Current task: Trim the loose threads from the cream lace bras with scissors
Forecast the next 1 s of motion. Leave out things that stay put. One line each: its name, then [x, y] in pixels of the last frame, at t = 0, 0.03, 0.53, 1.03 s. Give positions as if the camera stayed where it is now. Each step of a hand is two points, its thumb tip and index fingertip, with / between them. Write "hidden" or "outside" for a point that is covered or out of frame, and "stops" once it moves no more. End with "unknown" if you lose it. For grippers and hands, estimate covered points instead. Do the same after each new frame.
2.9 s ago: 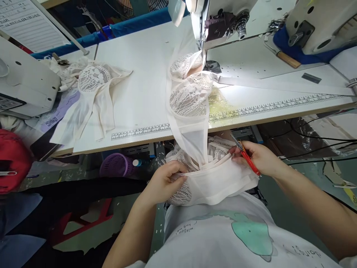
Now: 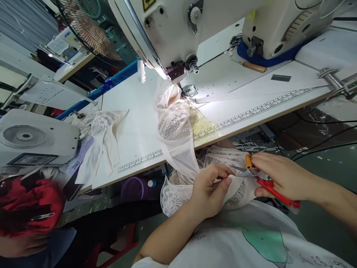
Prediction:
cream lace bra: [230, 192] [229, 192] [225, 193] [222, 194]
left hand: [231, 180]/[230, 186] [230, 179]/[229, 185] [224, 176]/[222, 182] [224, 176]/[221, 181]
right hand: [247, 191]/[257, 177] [247, 192]/[256, 178] [245, 187]/[259, 182] [246, 186]/[269, 186]

